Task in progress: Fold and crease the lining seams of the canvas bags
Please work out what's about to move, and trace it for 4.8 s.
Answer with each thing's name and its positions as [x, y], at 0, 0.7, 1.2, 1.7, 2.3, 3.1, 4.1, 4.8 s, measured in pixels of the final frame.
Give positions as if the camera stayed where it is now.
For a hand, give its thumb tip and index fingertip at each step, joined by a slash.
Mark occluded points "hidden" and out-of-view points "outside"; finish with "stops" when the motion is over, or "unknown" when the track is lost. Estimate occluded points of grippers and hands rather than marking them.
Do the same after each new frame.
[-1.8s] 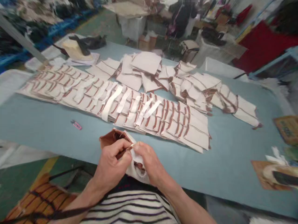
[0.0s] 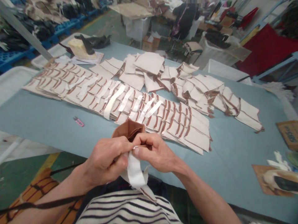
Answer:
cream canvas bag with brown lining: [132, 152] [130, 155] [129, 172] [132, 172] [128, 169] [136, 177] [144, 182] [142, 178]
left hand: [125, 153]/[135, 154] [131, 148]/[126, 158] [133, 188]/[128, 204] [134, 181]/[130, 199] [99, 151]/[109, 146] [132, 146]/[138, 153] [128, 151]/[141, 151] [135, 150]/[132, 159]
right hand: [133, 153]/[136, 155] [140, 151]/[136, 157] [140, 188]/[143, 194] [141, 184]/[154, 197] [145, 153]/[149, 157] [143, 148]/[145, 152] [141, 157]/[146, 153] [148, 159]/[151, 162]

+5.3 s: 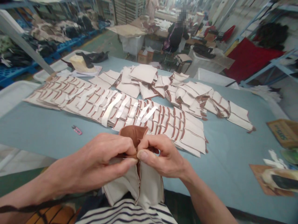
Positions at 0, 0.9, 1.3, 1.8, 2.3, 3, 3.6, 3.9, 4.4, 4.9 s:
cream canvas bag with brown lining: [136, 173] [135, 173] [132, 168] [136, 169] [127, 170] [133, 173] [127, 174] [128, 175] [132, 171] [129, 167]
left hand: [129, 152]/[122, 166] [121, 158]/[109, 177] [108, 143]/[117, 139] [131, 151]/[130, 156] [129, 155]/[122, 160] [120, 147]/[123, 156] [125, 150]/[119, 162] [123, 148]/[127, 156] [118, 151]/[132, 153] [128, 147]/[122, 161]
right hand: [134, 154]/[143, 161] [136, 158]/[145, 154] [141, 152]/[150, 156] [133, 160]/[142, 153] [126, 156]/[137, 156] [129, 149]/[135, 150] [126, 153]/[135, 158] [134, 153]/[135, 155] [128, 151]/[133, 152] [137, 150]/[138, 154]

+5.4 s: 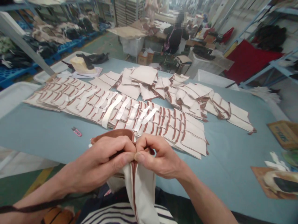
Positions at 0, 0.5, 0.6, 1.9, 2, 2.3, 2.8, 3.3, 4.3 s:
cream canvas bag with brown lining: [132, 174] [131, 173] [129, 168] [129, 169] [133, 168] [131, 165] [130, 167] [131, 168] [127, 171]
left hand: [131, 153]/[128, 166] [128, 150]/[128, 163] [117, 148]/[116, 161] [129, 151]/[125, 159] [129, 153]/[124, 161] [130, 152]/[126, 162] [133, 155]/[129, 162] [134, 153]/[130, 161] [120, 157]/[117, 165]
right hand: [131, 156]/[144, 158] [129, 148]/[139, 154] [134, 147]/[144, 147] [133, 150]/[136, 150] [133, 156]/[136, 154] [130, 157]/[139, 158] [133, 155]/[139, 158] [131, 158]/[139, 154] [133, 156]/[134, 163]

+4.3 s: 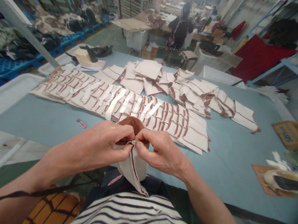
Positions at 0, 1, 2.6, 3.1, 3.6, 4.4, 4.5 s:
cream canvas bag with brown lining: [133, 157] [135, 157] hidden hidden hidden [124, 155] [124, 156]
white fabric strip: [153, 110] [153, 110] [151, 111] [153, 110] [156, 106] [132, 143] [131, 144]
left hand: [126, 144]/[123, 151] [130, 137]/[134, 142] unknown
right hand: [139, 144]/[139, 151] [135, 141]/[141, 143] [159, 104]/[161, 105] [159, 102]/[160, 102] [157, 106]/[159, 112] [133, 141]/[136, 138] [133, 141]/[136, 135]

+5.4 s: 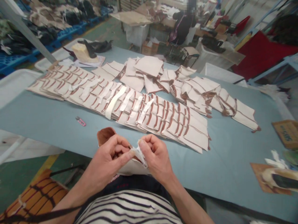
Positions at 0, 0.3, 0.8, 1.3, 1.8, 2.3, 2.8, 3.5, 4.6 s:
cream canvas bag with brown lining: [124, 156] [119, 149] [121, 145] [126, 143] [125, 146] [122, 144] [122, 140] [122, 142] [124, 147]
white fabric strip: [139, 154] [138, 153] [135, 147] [134, 140] [133, 142] [132, 140] [133, 137] [132, 138] [130, 139]
left hand: [134, 150]/[129, 151] [135, 152]/[130, 160] [129, 140]/[119, 154] [132, 133]/[119, 149] [131, 133]/[120, 148] [129, 130]/[120, 147] [130, 140]/[130, 140] [129, 137]/[129, 140] [124, 137]/[123, 146]
right hand: [138, 141]/[141, 148] [135, 143]/[137, 151] [135, 142]/[135, 146] [136, 136]/[133, 141] [135, 135]/[130, 139] [132, 134]/[129, 136] [132, 131]/[130, 134] [132, 133]/[130, 136] [129, 135]/[129, 139]

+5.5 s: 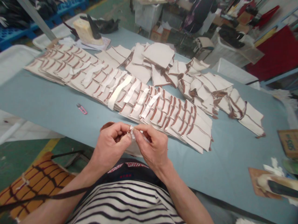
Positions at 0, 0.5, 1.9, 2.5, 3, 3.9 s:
cream canvas bag with brown lining: [127, 141] [121, 137] [140, 157] [135, 149] [138, 150] [144, 158]
white fabric strip: [134, 135] [134, 137] [149, 164] [145, 141] [142, 140] [148, 151]
left hand: [131, 135]/[132, 137] [127, 137]/[132, 139] [140, 146]/[146, 150] [137, 138]/[140, 143] [138, 134]/[131, 145] [140, 138]/[130, 148]
right hand: [136, 130]/[131, 132] [133, 132]/[129, 133] [142, 146]/[139, 134] [140, 145]/[144, 149] [140, 144]/[145, 147] [137, 157]/[151, 158]

